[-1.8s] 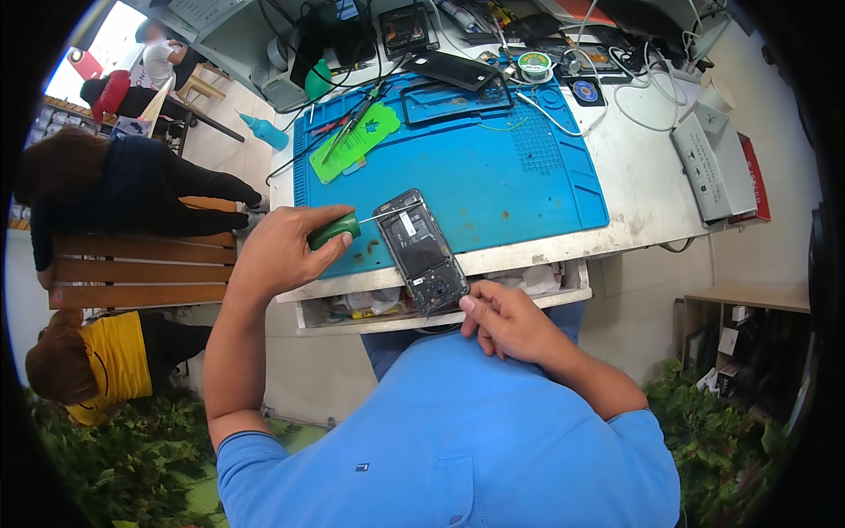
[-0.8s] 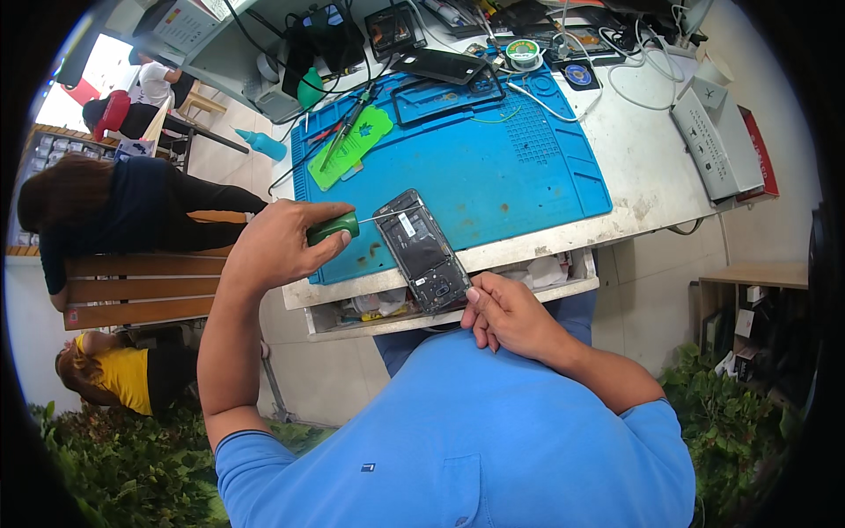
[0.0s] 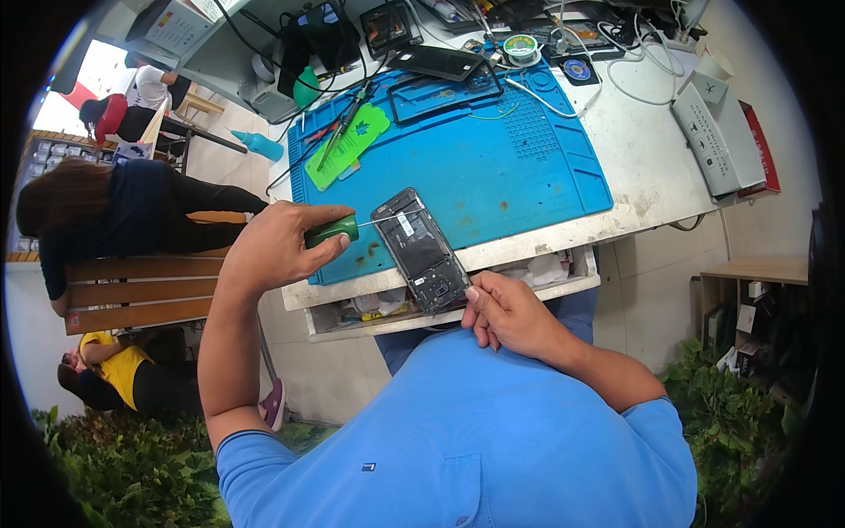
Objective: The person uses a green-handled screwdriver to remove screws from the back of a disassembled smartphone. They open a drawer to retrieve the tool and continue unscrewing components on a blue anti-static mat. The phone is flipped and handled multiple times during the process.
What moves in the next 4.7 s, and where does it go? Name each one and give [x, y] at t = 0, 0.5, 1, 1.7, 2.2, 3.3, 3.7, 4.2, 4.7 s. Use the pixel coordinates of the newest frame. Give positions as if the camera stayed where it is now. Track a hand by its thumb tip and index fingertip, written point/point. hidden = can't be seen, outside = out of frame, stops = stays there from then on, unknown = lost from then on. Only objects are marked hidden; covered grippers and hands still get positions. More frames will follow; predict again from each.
green-handled screwdriver tool: [342, 230] [343, 230] [344, 233] [346, 236] [343, 225] [348, 242] stops
left hand: [345, 241]/[346, 212] [346, 243]/[345, 214] [345, 244]/[347, 216] [346, 249]/[350, 219] [345, 239]/[346, 212] [351, 255]/[354, 226] [353, 255]/[356, 225] stops

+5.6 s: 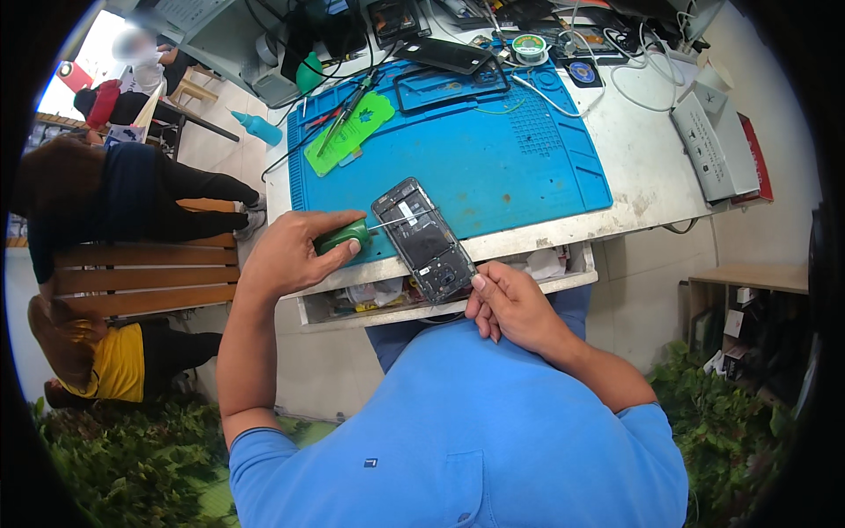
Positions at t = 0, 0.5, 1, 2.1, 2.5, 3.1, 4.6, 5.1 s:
green-handled screwdriver tool: [353, 234] [357, 227] [367, 245] [333, 218] [324, 207] [322, 228] [323, 224] [331, 220]
disassembled black smartphone: [424, 240] [440, 226] [431, 225] [435, 227] [441, 225] [446, 204] stops
left hand: [356, 247]/[359, 216] [362, 236]/[360, 206] [371, 264]/[375, 226] [339, 230]/[328, 204] [328, 220]/[322, 191] [328, 238]/[320, 215] [328, 234]/[323, 211] [336, 231]/[331, 208]
right hand: [473, 276]/[468, 295] [495, 249]/[499, 250] [466, 247]/[468, 216] [524, 244]/[560, 191] [480, 267]/[488, 207] [502, 230]/[494, 162] stops

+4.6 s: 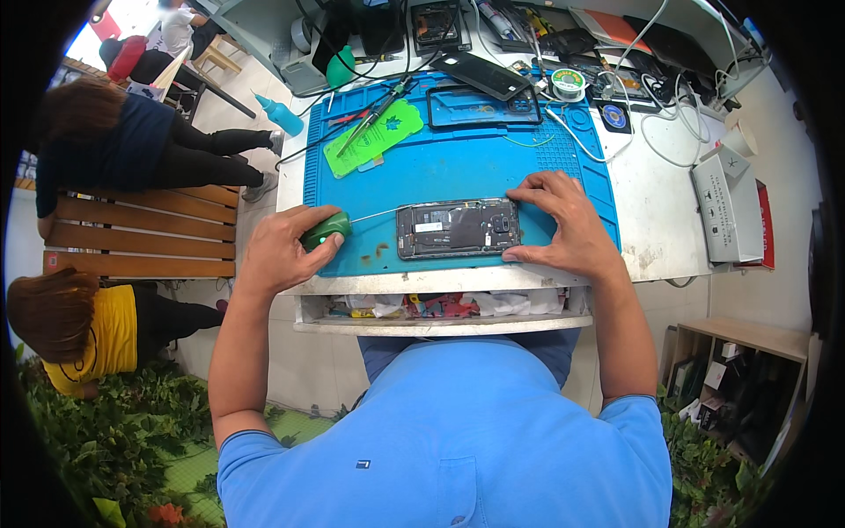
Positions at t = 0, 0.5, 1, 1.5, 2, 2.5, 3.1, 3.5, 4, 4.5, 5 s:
green-handled screwdriver tool: [333, 227] [341, 225] [350, 221] [359, 221] [370, 218] [371, 217] [360, 225] [357, 228] [351, 229] [369, 253] [338, 261]
left hand: [336, 239]/[334, 213] [344, 237]/[342, 212] [354, 233]/[352, 208] [361, 233]/[358, 207] [373, 230]/[372, 206] [373, 229]/[372, 204] [366, 236]/[363, 214] [362, 238]/[358, 215] [354, 241]/[352, 218] [369, 269]/[373, 236] [341, 276]/[344, 248]
right hand: [508, 258]/[513, 196] [508, 257]/[512, 197] [506, 258]/[511, 197] [505, 258]/[511, 197] [503, 261]/[509, 197] [503, 260]/[508, 197] [503, 261]/[508, 197] [504, 260]/[509, 196] [504, 261]/[509, 197] [476, 270]/[478, 225] [553, 271]/[560, 271]

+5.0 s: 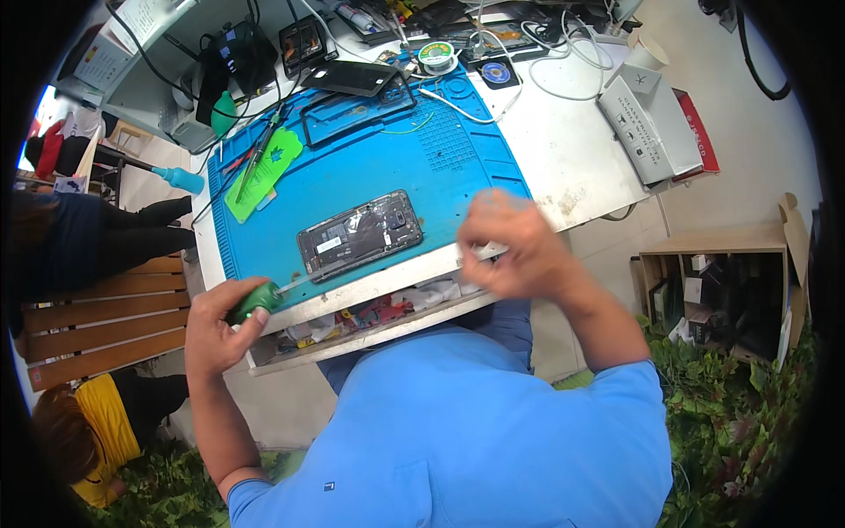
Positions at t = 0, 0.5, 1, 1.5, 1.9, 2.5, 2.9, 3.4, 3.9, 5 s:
green-handled screwdriver tool: [263, 298] [269, 278] [269, 276] [281, 274] [282, 272] [279, 275] [280, 271] [283, 270] stops
left hand: [268, 312]/[265, 284] [274, 288]/[261, 267] [275, 284]/[264, 266] [287, 282]/[276, 262] [289, 280]/[277, 260] [285, 283]/[273, 264] [287, 279]/[275, 259] [290, 277]/[279, 258] [287, 273]/[276, 254] [291, 273]/[280, 252]
right hand: [466, 248]/[471, 246] [535, 189]/[525, 178] [442, 240]/[437, 173] [412, 251]/[399, 170] [411, 253]/[397, 171] stops

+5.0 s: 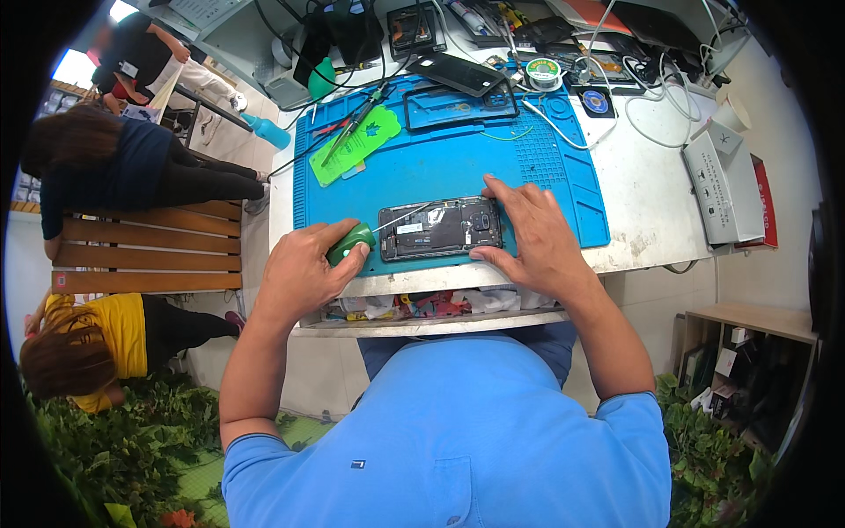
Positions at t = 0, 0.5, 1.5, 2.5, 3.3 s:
green-handled screwdriver tool: [358, 239] [362, 237] [340, 240] [324, 249] [367, 194]
left hand: [363, 249]/[354, 225] [369, 246]/[360, 225] [345, 248]/[337, 229] [330, 256]/[322, 239] [373, 206]/[358, 168]

